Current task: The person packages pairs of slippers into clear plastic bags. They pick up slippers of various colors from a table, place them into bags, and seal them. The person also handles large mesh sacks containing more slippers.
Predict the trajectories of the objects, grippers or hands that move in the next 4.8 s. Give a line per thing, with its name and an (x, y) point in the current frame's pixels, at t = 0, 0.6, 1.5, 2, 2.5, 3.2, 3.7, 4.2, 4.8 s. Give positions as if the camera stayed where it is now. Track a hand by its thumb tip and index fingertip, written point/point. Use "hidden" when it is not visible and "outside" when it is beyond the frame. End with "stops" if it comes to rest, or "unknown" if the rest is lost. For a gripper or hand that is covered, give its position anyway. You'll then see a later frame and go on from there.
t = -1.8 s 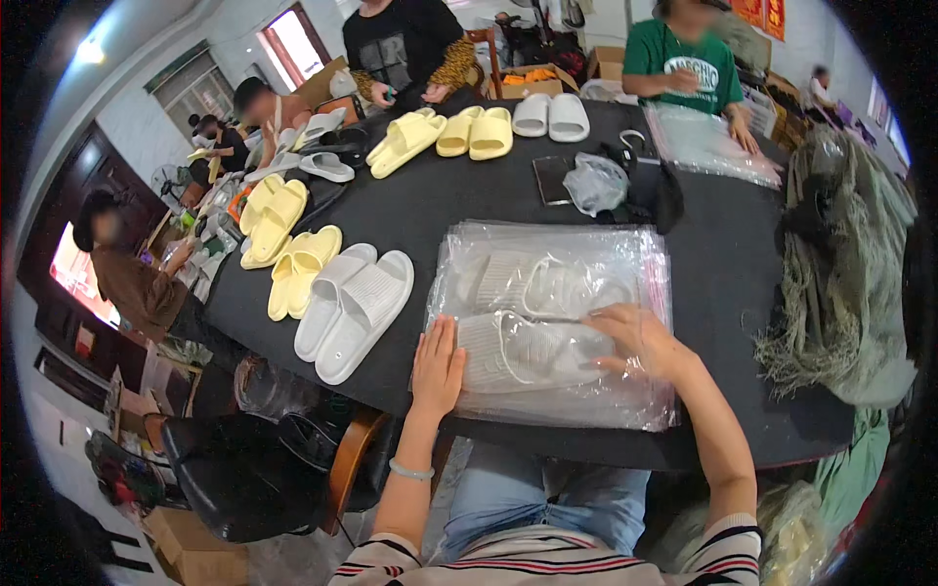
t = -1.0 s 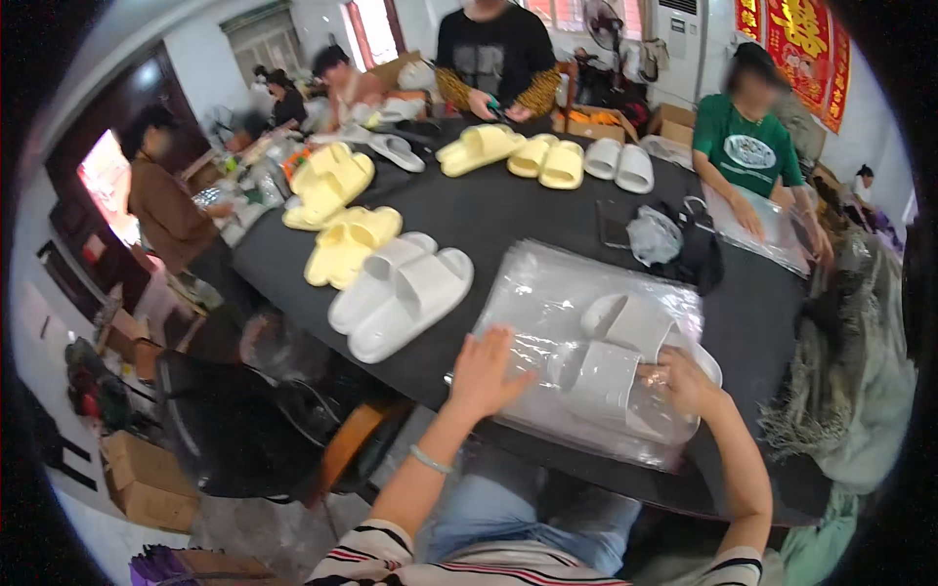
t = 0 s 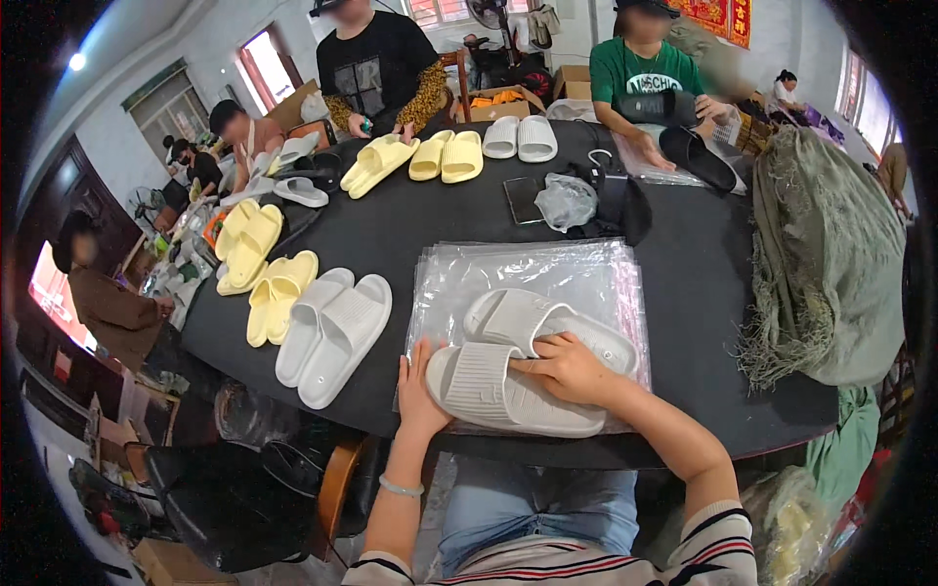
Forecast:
pair of light grey slippers: (525, 363) (528, 361) (526, 368) (524, 367) (525, 366) (533, 365) (328, 317) (346, 304) (346, 304)
pair of light grey slippers: (333, 334) (333, 334) (334, 323) (304, 312) (295, 319) stops
left hand: (465, 391)/(442, 344) (425, 268)/(417, 262) (356, 371)/(330, 341) (332, 346)/(306, 326) (358, 343)/(333, 313) (504, 360)/(504, 357) (303, 305)/(310, 297) (441, 338)/(431, 308) (438, 345)/(418, 308)
right hand: (538, 377)/(511, 362) (530, 378)/(503, 363) (533, 381)/(511, 366) (538, 379)/(512, 364) (534, 384)/(513, 372) (591, 297)/(579, 293) (577, 309)/(569, 303) (581, 308)/(573, 301) (610, 280)/(628, 256)

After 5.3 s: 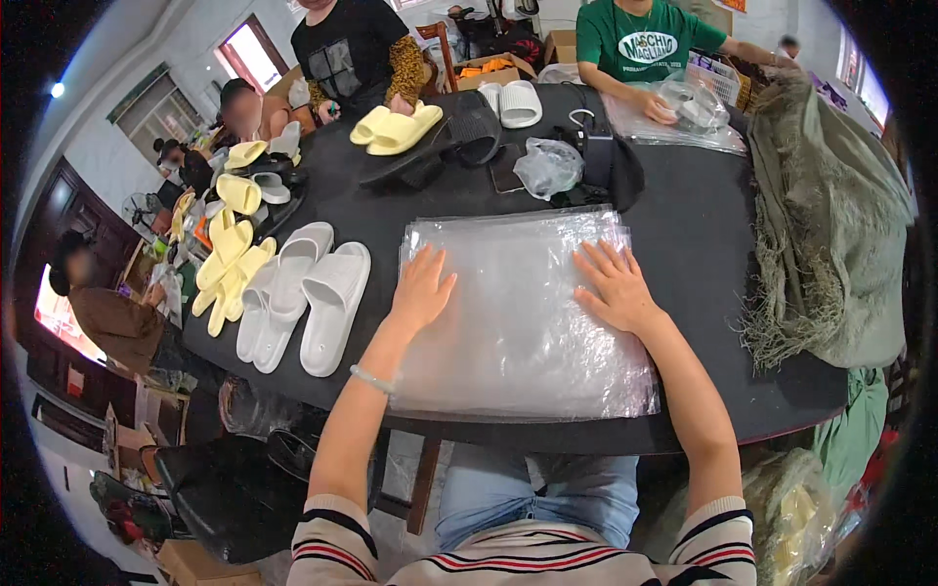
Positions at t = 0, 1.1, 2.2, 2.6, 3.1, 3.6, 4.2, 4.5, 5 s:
green woven sack: (824, 227) (847, 228) (866, 245) (866, 243) (863, 251) (852, 253) (850, 262) stops
pair of yellow slippers: hidden hidden hidden hidden (857, 290) (857, 290) (857, 290) (846, 292) (756, 218)
clear plastic bag: hidden hidden hidden hidden hidden (829, 305) (833, 302) (826, 291) (794, 209)
right hand: (580, 294)/(579, 256) (872, 264)/(886, 256) (832, 381)/(840, 369) (831, 334)/(850, 313) (814, 389)/(808, 379) (858, 399)/(856, 397) (852, 353)/(861, 323) (839, 315)/(842, 297) (868, 244)/(857, 224)

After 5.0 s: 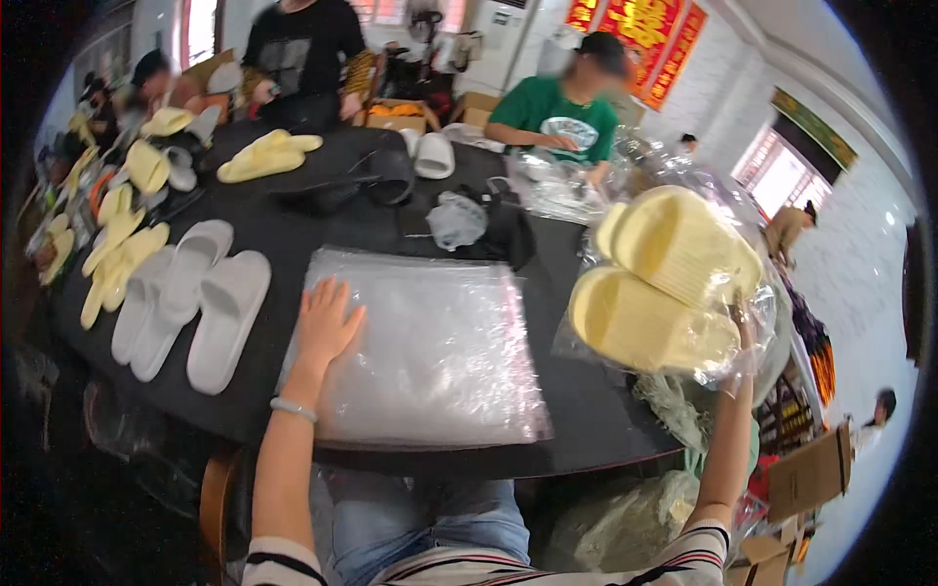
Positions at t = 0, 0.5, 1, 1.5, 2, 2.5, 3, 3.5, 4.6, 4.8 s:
pair of yellow slippers: (667, 281) (424, 346) (422, 349) (419, 356) (389, 354) (384, 355) (403, 347) (398, 345) (430, 382) (337, 175)
clear plastic bag: (671, 281) (441, 336) (434, 343) (428, 352) (417, 351) (415, 351) (411, 347) (420, 340) (421, 314) (426, 344)
left hand: (358, 310)/(340, 282) (327, 283)/(330, 276) (335, 300)/(334, 283) (331, 304)/(327, 293) (316, 296)/(315, 279) (322, 305)/(315, 287) (330, 303)/(330, 288) (334, 302)/(335, 286) (338, 303)/(340, 296) (339, 304)/(342, 295)
right hand: (738, 305)/(728, 293) (541, 306)/(531, 297) (544, 310)/(534, 302) (533, 334)/(519, 320) (537, 347)/(520, 330) (500, 355)/(501, 323) (484, 359)/(472, 327) (405, 351)/(404, 336) (431, 381)/(430, 371) (334, 161)/(347, 150)

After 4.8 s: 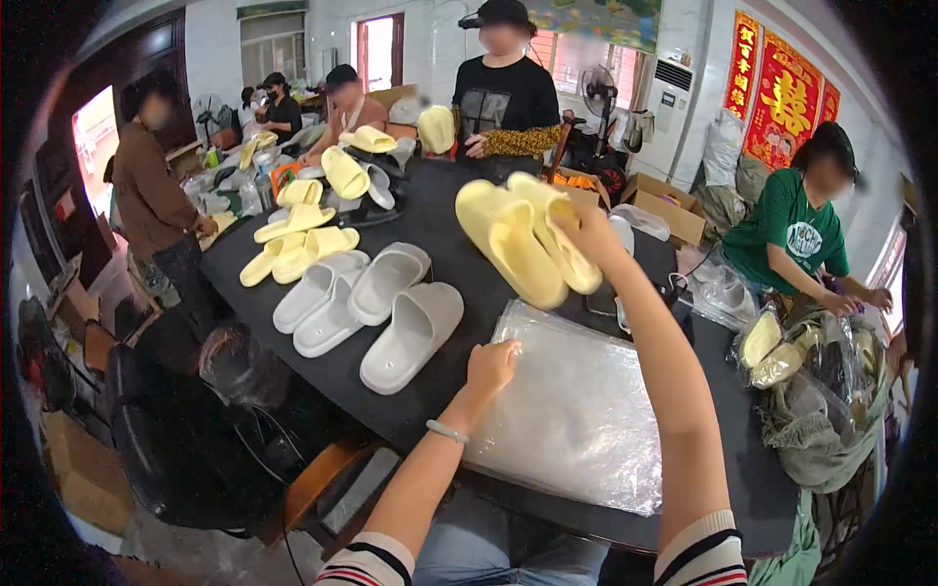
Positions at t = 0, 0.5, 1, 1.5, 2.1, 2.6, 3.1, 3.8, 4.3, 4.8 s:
pair of yellow slippers: (528, 237) (497, 215) stops
pair of black slippers: hidden hidden (782, 392) (782, 392) (782, 392) (768, 376) (762, 388) (618, 410) (616, 403) (613, 391)
clear plastic bag: hidden hidden (784, 391) (784, 391) (784, 391) (766, 377) (755, 394) (601, 412) (614, 405) (606, 398)
left hand: (510, 353)/(514, 346) (507, 351)/(509, 345) (488, 346)/(488, 335) (536, 370)/(533, 343) (529, 374)/(525, 346) (534, 377)/(530, 349) (547, 375)/(539, 348) (530, 349)/(526, 340) (507, 338)/(510, 333) (502, 337)/(499, 322)
right hand: (547, 230)/(556, 222) (576, 424)/(572, 393) (627, 433)/(632, 407) (637, 427)/(646, 402) (738, 414)/(725, 417) (759, 417)/(758, 410) (766, 422)/(779, 404) (685, 386)/(687, 384) (672, 412)/(684, 367) (698, 390)/(691, 385)

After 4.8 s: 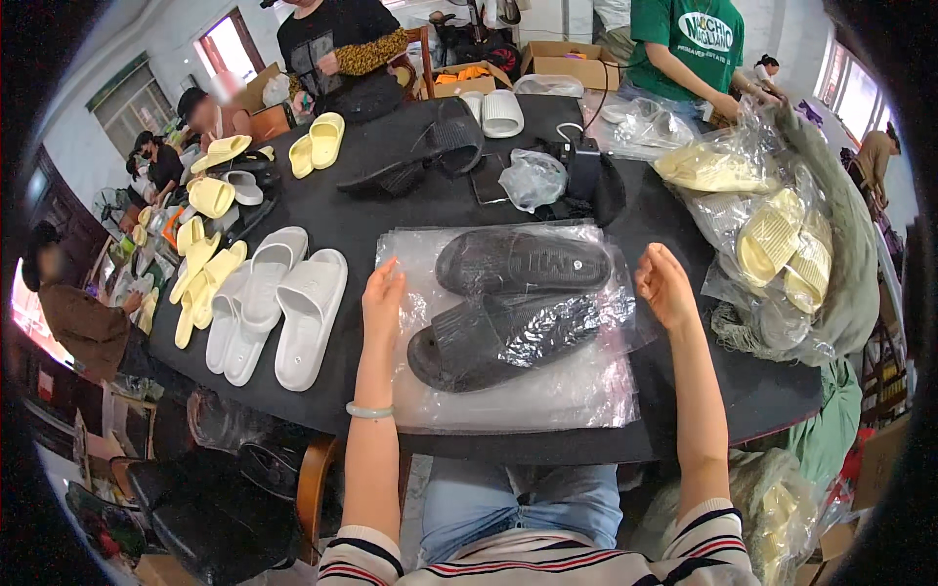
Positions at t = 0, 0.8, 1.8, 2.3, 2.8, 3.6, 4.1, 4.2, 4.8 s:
pair of black slippers: (510, 305) (486, 330) (733, 296) (430, 328) (459, 330) (439, 314) (352, 321) (324, 319) (276, 311)
clear plastic bag: (516, 311) (499, 320) (503, 321) (489, 329) stops
left hand: (398, 275)/(393, 260) (445, 296)/(433, 269) (439, 294)/(438, 267) (427, 290)/(422, 266) (366, 279)/(367, 271) (437, 305)/(428, 249) (346, 323)/(336, 277) (324, 326)/(312, 282) (270, 314)/(255, 279)
right hand: (648, 256)/(638, 252) (549, 326)/(541, 279) (763, 291)/(760, 271) (517, 286)/(518, 280) (561, 320)/(551, 283) (562, 323)/(549, 284) (560, 324)/(548, 288) stops

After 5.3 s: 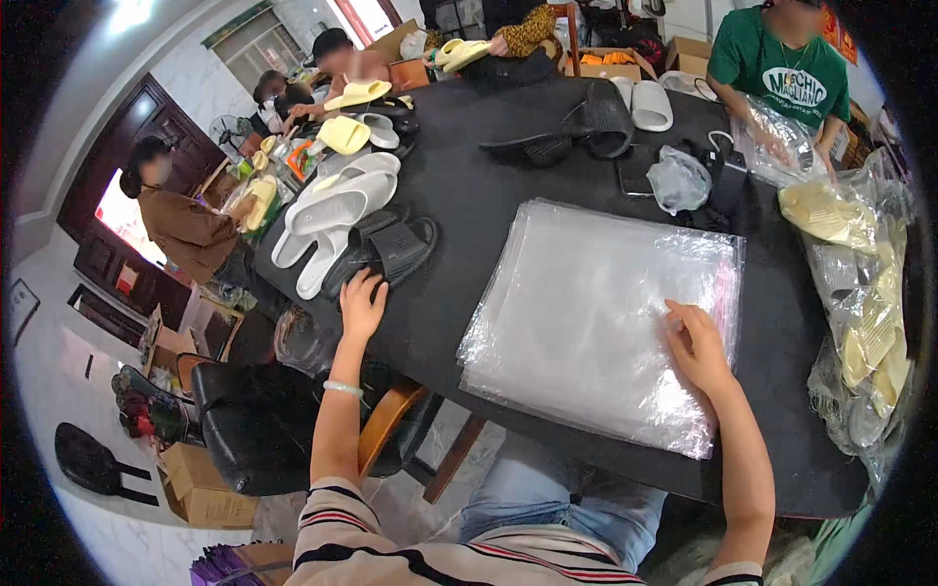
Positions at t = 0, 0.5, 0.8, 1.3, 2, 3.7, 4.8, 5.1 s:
pair of black slippers: (381, 252) (371, 248) (349, 238) stops
pair of yellow slippers: (874, 344) (874, 344) (874, 344) (874, 344) (874, 344) (738, 359) (626, 302) (624, 301)
clear plastic bag: (871, 344) (871, 344) (871, 344) (871, 344) (871, 344) (747, 348) (616, 297) (622, 294)
left hand: (383, 288)/(375, 271) (370, 292)/(361, 275) (355, 273)/(346, 262) (413, 265)/(392, 243) (512, 269)/(510, 238) (529, 274)/(523, 247) (515, 261)/(515, 262) (505, 265)/(506, 273)
right hand: (675, 335)/(670, 305) (677, 337)/(670, 314) (675, 337)/(667, 317) (669, 337)/(661, 319) (688, 304)/(714, 267) (741, 272)/(740, 274) (732, 318)/(718, 299) (796, 298)/(776, 277)

